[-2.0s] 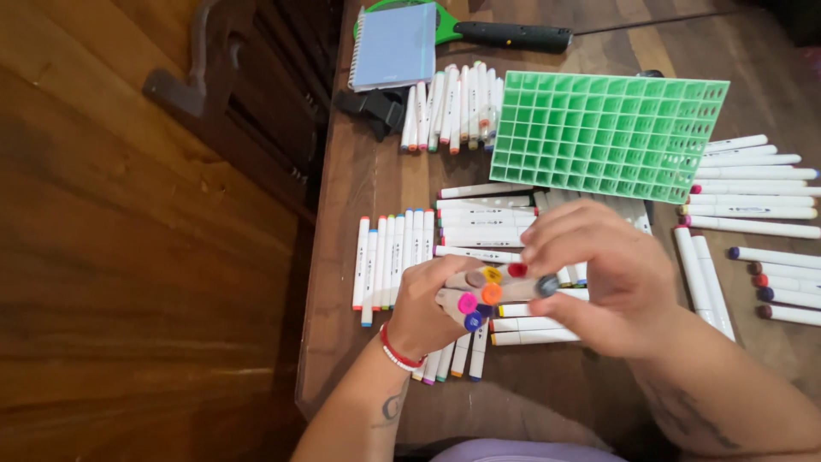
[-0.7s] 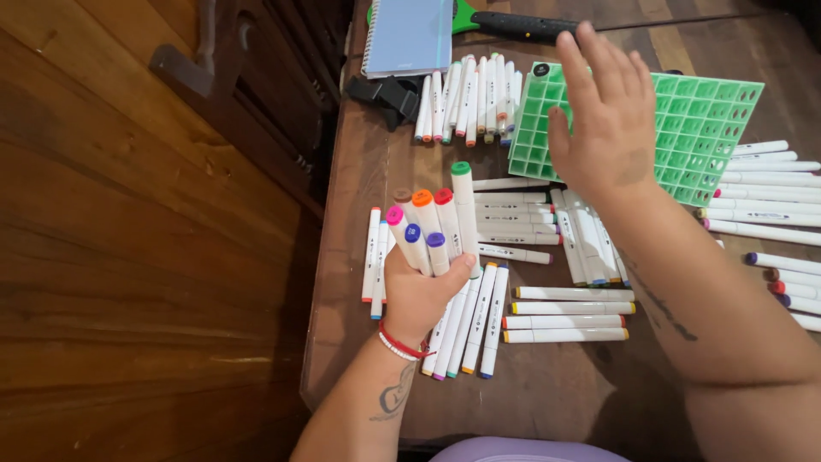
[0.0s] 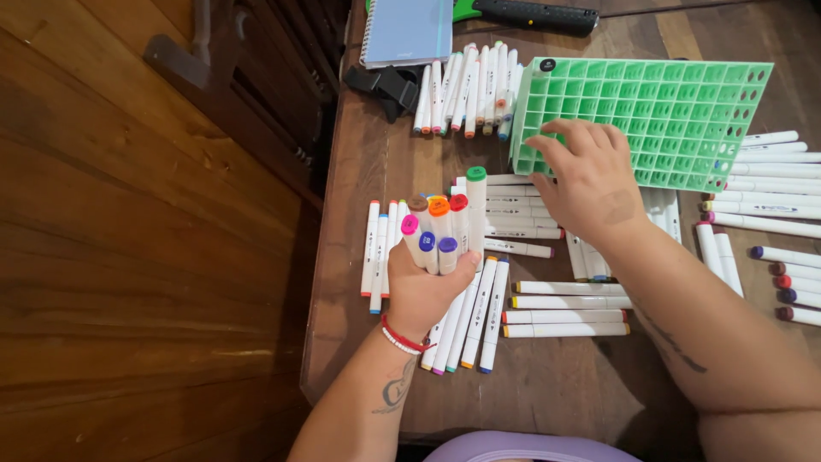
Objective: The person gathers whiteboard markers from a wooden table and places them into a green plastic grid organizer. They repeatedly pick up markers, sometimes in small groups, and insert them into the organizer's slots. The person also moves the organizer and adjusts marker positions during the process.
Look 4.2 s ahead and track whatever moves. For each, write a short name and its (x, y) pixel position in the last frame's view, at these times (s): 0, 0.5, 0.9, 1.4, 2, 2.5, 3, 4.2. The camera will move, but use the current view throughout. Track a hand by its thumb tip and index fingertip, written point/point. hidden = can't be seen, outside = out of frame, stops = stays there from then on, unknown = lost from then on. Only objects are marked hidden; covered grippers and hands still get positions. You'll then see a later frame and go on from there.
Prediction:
red-capped marker: (460, 226) (489, 238) (507, 251) (523, 291) (691, 99) (569, 80) (569, 68) (569, 68)
dark blue-capped marker: (428, 254) (458, 273) (476, 285) (475, 286) (474, 287) (465, 289) (461, 295) (449, 281)
green-capped marker: (476, 216) (502, 232) (518, 241) (551, 274) (510, 232) (506, 234) (504, 239) (499, 228)
yellow-capped marker: hidden (469, 233) (486, 246) (494, 284) (480, 248) (476, 251) (473, 254) (467, 243)
orange-capped marker: (441, 222) (475, 248) (494, 262) (523, 316) (503, 261) (499, 264) (498, 270) (491, 256)
brown-capped marker: (421, 216) (453, 239) (469, 255) (485, 297) (473, 264) (466, 266) (463, 269) (464, 261)
purple-capped marker: (448, 257) (472, 271) (487, 280) (483, 280) (477, 280) hidden hidden (467, 274)
pink-capped marker: (414, 241) (441, 263) (457, 272) (471, 312) (450, 275) (443, 276) (442, 281) (435, 269)
left hand: (472, 255)/(455, 234) (488, 271)/(469, 246) (488, 283)/(484, 252) (501, 282)/(493, 269) (491, 261)/(480, 246) (483, 260)/(475, 246) (487, 266)/(476, 248) (474, 259)/(468, 243)
right hand: (538, 177)/(533, 140) (538, 191)/(509, 181) (542, 248)/(528, 218) (528, 308)/(511, 279) (744, 103)/(765, 91) (577, 89)/(592, 69) (537, 237)/(524, 217) (526, 266)/(543, 214)

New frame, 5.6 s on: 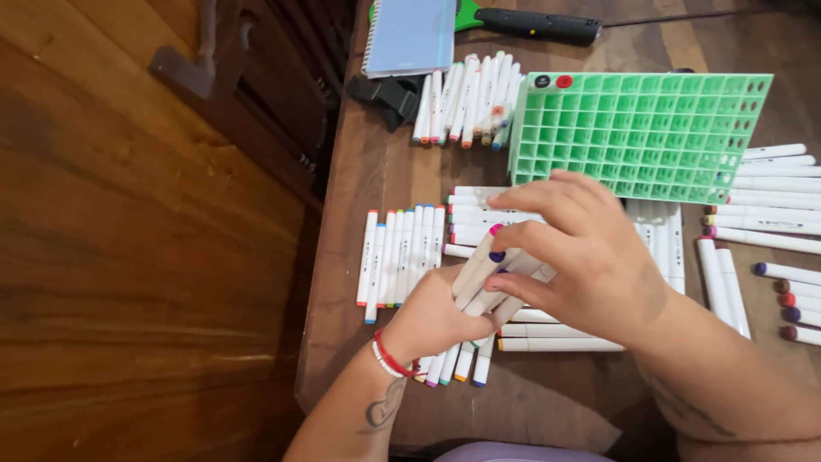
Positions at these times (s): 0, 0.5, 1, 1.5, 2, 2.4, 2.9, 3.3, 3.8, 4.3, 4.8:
black-capped marker: (541, 81) (541, 81) (541, 81) (541, 81) (541, 81) (541, 81) (541, 81) (541, 81) (595, 66) (624, 61) (602, 77)
dark blue-capped marker: (480, 280) (515, 270) (663, 79) (627, 81) (595, 84) stops
green-capped marker: (516, 302) (535, 308) (510, 276) (505, 266) (509, 258) (519, 267) (632, 82) (616, 84) stops
yellow-capped marker: hidden hidden hidden hidden (481, 263) (481, 273) (472, 258) (469, 257) (468, 257) (468, 254) (448, 245)
orange-capped marker: hidden hidden (486, 253) (478, 248) (489, 281) (496, 292) (448, 256) (443, 257) (441, 256) (442, 252) (427, 247)
brown-capped marker: hidden hidden (478, 220) (470, 213) (460, 277) (462, 290) (421, 254) (415, 260) (415, 261) (416, 257) (399, 251)
purple-capped marker: hidden (496, 309) (455, 290) (452, 286) (465, 302) (455, 298) (444, 293) (436, 293) (436, 292) (436, 289) (423, 282)
pink-capped marker: (476, 261) (490, 272) (457, 241) (448, 236) (448, 297) (453, 309) (426, 283) (417, 287) (415, 287) (415, 283) (398, 276)
left hand: (493, 316)/(488, 300) (500, 338)/(492, 316) (490, 307)/(499, 285) (488, 301)/(493, 276) (487, 282)/(481, 263) (479, 290)/(481, 265) (480, 279)/(481, 270) (476, 278)/(476, 264) (472, 279)/(476, 265) (473, 278)/(475, 263) (463, 269)/(464, 257)
right hand: (484, 283)/(500, 247) (537, 263)/(530, 245) (706, 70)/(708, 52) (626, 105)/(576, 83) (534, 253)/(517, 226) (522, 278)/(519, 256) (668, 80)/(663, 67) (591, 106)/(616, 64) (616, 37)/(631, 44) (718, 13)/(716, 22) (637, 53)/(656, 44)

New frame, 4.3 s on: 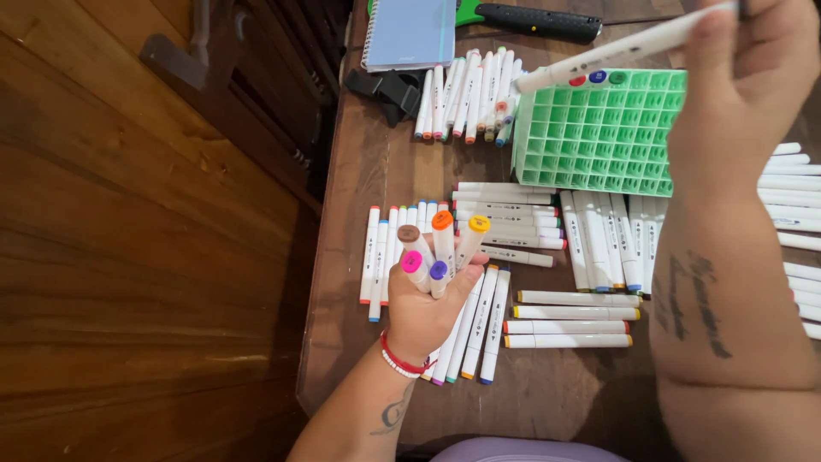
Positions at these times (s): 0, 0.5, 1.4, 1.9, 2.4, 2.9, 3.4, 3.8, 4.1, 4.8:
black-capped marker: (629, 46) (607, 63) (554, 74) stops
yellow-capped marker: (471, 241) (451, 231) (484, 253) (484, 256) (705, 85) (651, 73) (639, 77) stops
orange-capped marker: (444, 240) (429, 235) (453, 254) (462, 249) (437, 222) (465, 240) (482, 253) (691, 131) (740, 54) (661, 79)
brown-capped marker: (417, 245) (401, 239) (424, 268) (436, 260) (418, 219) (448, 240) (467, 255) (466, 244) (478, 245) (497, 267)
purple-capped marker: (437, 277) (425, 270) (443, 282) (448, 279) (429, 256) (448, 271) (458, 279) (455, 268) (466, 275) (475, 287)
pink-capped marker: (417, 271) (399, 263) (417, 291) (426, 280) (406, 236) (431, 254) (445, 267) (444, 252) (458, 257) (466, 270)
left hand: (475, 266)/(476, 251) (465, 256)/(465, 244) (478, 266)/(470, 251) (487, 268)/(475, 259) (472, 251)/(472, 242) (492, 268)/(494, 255) (500, 271)/(503, 256) (492, 270)/(496, 263) (500, 284)/(493, 274) (503, 300)/(508, 281)
right hand: outside/(717, 10) (640, 39)/(658, 31) (547, 97)/(560, 54) (514, 269)/(488, 235) (769, 76)/(795, 69) (655, 67)/(685, 64) (535, 199)/(532, 179) (753, 122)/(741, 106) (790, 52)/(768, 34) (573, 190)/(562, 156)

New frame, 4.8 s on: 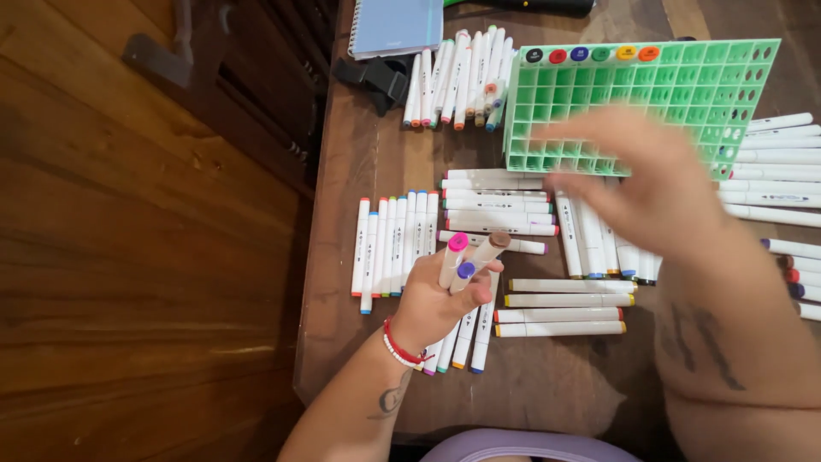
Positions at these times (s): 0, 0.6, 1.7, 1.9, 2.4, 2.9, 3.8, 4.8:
brown-capped marker: (484, 257) hidden hidden (678, 53) stops
purple-capped marker: (462, 277) (464, 268) (475, 281) (472, 277) (767, 49) (736, 45) (703, 52) (703, 52)
pink-capped marker: (452, 261) (448, 270) (458, 289) (457, 286) (445, 252) (460, 255) outside (789, 35)
left hand: (487, 290)/(496, 270) (489, 274)/(509, 272) (502, 291)/(518, 273) (496, 293)/(509, 272) (468, 259)/(485, 246) (450, 272)/(467, 264) (452, 247)/(447, 215) (402, 237)/(407, 211)

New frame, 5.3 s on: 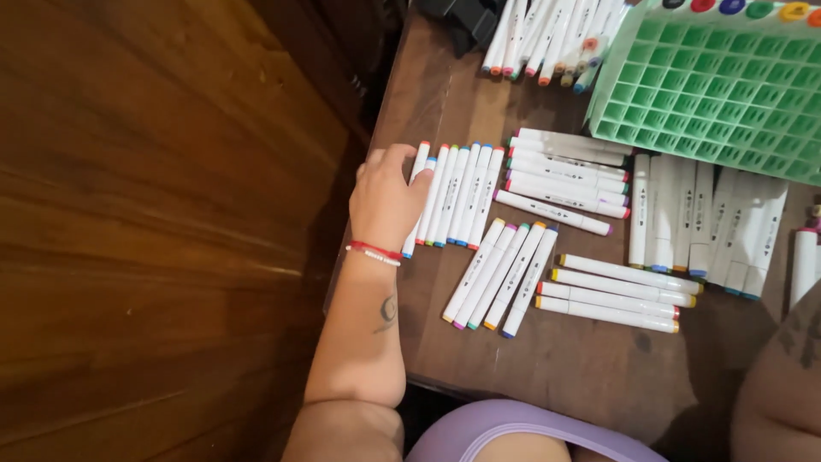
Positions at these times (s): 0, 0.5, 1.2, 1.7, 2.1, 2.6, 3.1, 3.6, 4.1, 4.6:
bunch of white markers with mixed caps: (449, 196) (457, 181) (429, 161) (485, 188) (485, 194) (517, 242) (606, 322) (658, 340) (626, 250) (617, 262)
light blue-capped marker: hidden hidden hidden hidden hidden (491, 213) (564, 271) (599, 290) (629, 244) (658, 199)
left hand: (431, 174)/(413, 157) (483, 213)/(411, 147) (423, 200)/(398, 139) (491, 194)/(481, 158) (492, 196)/(479, 167) (526, 215)/(512, 194) (589, 255)/(586, 247) (635, 289)/(612, 269) (625, 291)/(612, 186) (614, 309)/(627, 240)

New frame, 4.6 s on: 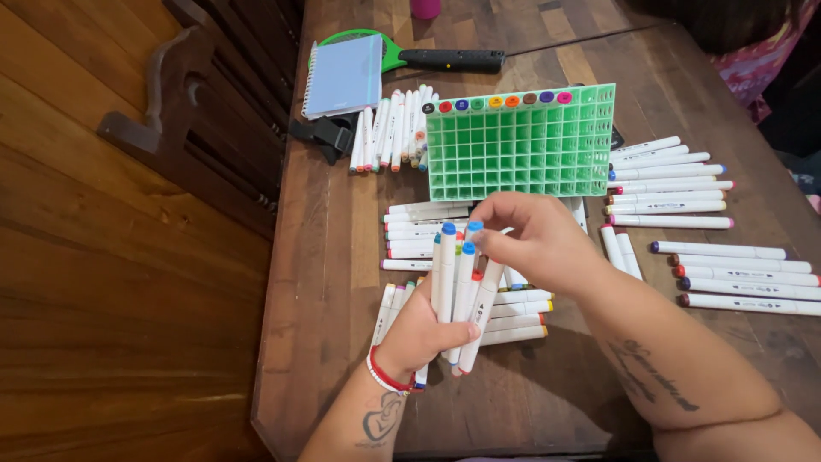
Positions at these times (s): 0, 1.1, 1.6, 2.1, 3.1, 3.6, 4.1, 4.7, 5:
bunch of white markers with mixed caps: (458, 295) (443, 294) (429, 281) (429, 282) (432, 287) (432, 285) (435, 287) (428, 285) (390, 269)
light blue-capped marker: (473, 239) (677, 95) (618, 77) (617, 82) (647, 70) (631, 72) (594, 95) (583, 94) (583, 94)
left hand: (479, 333)/(474, 275) (464, 319)/(476, 274) (452, 301)/(457, 284) (454, 302)/(456, 288) (458, 309)/(464, 295) (458, 307)/(462, 291) (462, 309)/(467, 295) (459, 304)/(464, 296) (419, 276)/(418, 264)
right hand: (483, 238)/(472, 233) (705, 72)/(747, 68) (626, 66)/(655, 63) (620, 69)/(648, 68) (682, 65)/(692, 37) (648, 58)/(673, 43) (587, 103)/(601, 94) (528, 166)/(528, 148) (442, 350)/(470, 324)

